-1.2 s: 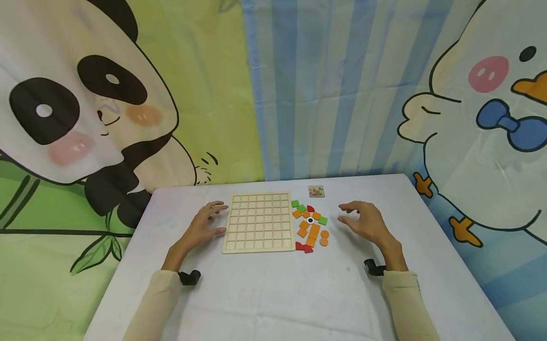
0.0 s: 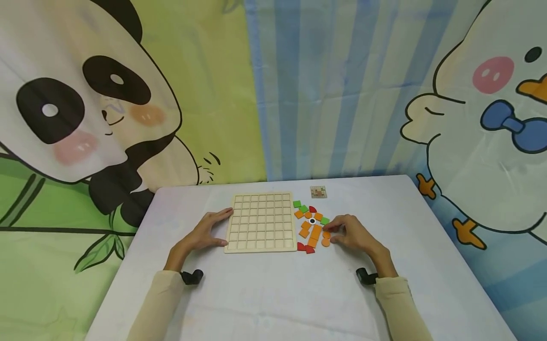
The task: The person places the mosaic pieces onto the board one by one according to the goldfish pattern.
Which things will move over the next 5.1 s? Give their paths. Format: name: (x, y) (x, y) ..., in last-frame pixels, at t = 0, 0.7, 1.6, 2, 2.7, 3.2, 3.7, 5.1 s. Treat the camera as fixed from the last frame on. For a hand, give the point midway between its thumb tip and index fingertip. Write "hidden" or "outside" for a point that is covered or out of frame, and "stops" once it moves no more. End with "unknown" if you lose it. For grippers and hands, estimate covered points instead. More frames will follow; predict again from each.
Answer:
orange round mosaic piece: (327, 235) (328, 236) (329, 233) (327, 233) (316, 233) (303, 231) (286, 228) (237, 225)
right hand: (325, 236) (326, 238) (327, 235) (324, 234) (313, 234) (301, 233) (283, 230) (233, 225)

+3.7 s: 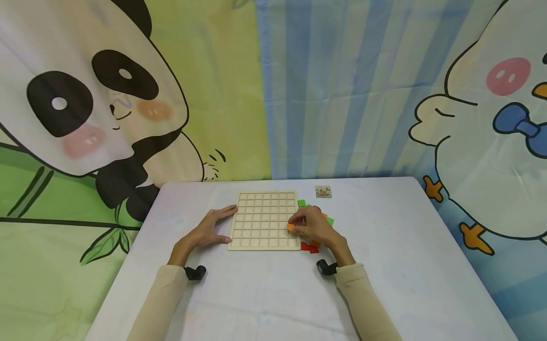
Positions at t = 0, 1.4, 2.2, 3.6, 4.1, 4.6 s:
orange round mosaic piece: (291, 227) (241, 223) stops
right hand: (287, 229) (237, 223) (235, 224) (282, 217) (310, 223) (324, 238)

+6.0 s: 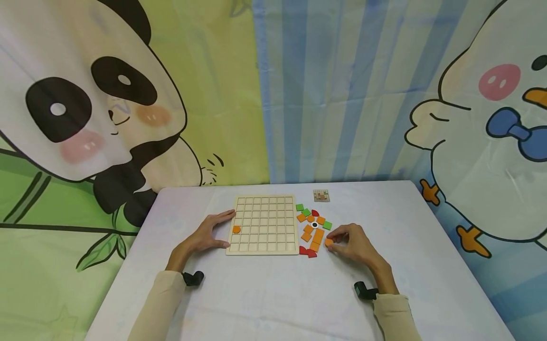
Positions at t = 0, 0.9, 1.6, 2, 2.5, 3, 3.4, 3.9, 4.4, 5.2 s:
orange round mosaic piece: (329, 242) (320, 237) (297, 230) (284, 227) (274, 223) (261, 220) (252, 217) (243, 216) stops
right hand: (326, 245) (317, 239) (295, 233) (281, 229) (270, 224) (257, 221) (247, 217) (239, 215) stops

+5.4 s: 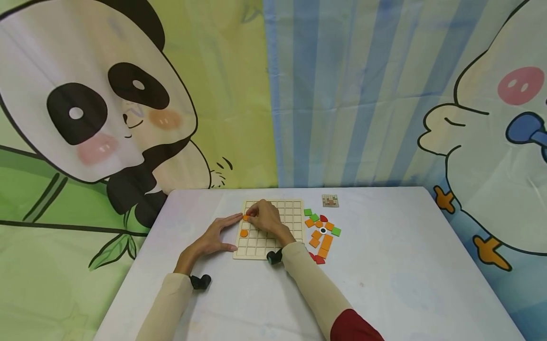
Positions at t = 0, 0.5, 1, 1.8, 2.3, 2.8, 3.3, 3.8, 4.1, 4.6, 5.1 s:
right hand: (244, 216) (245, 215) (255, 214) (290, 216) (309, 219) (318, 225) (315, 224) (314, 224) (315, 223) (314, 222) (307, 224)

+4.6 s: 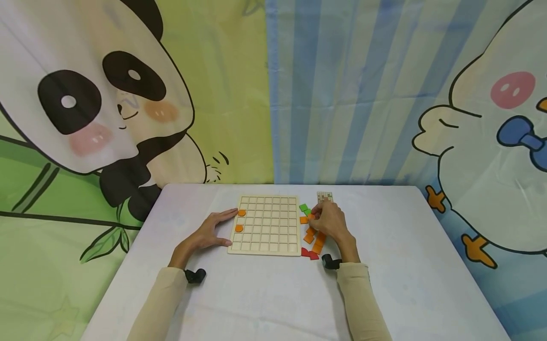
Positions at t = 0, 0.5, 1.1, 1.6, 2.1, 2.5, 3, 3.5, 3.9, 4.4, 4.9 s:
orange round mosaic piece: (311, 217) (304, 220) (288, 227) (274, 230) (262, 234) (252, 236) (249, 237) stops
right hand: (309, 219) (303, 221) (286, 228) (271, 232) (257, 236) (248, 238) (245, 239) (244, 238) (244, 237) (244, 238) (252, 231)

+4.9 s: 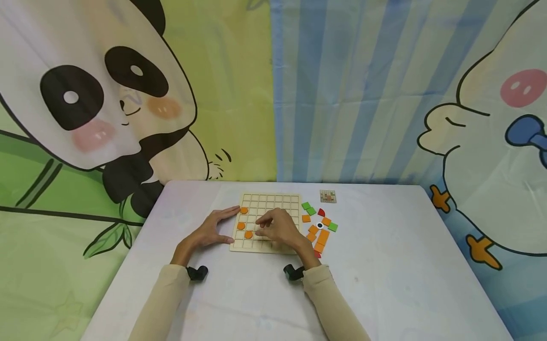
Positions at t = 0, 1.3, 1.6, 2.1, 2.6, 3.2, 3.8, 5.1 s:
white round eye piece with black dot: (320, 225) (320, 225) (320, 225) (320, 225) (321, 225) (322, 223) (310, 221) (262, 224)
right hand: (254, 229) (299, 223) (311, 223) (316, 226) (317, 227) (318, 225) (307, 223) (259, 226)

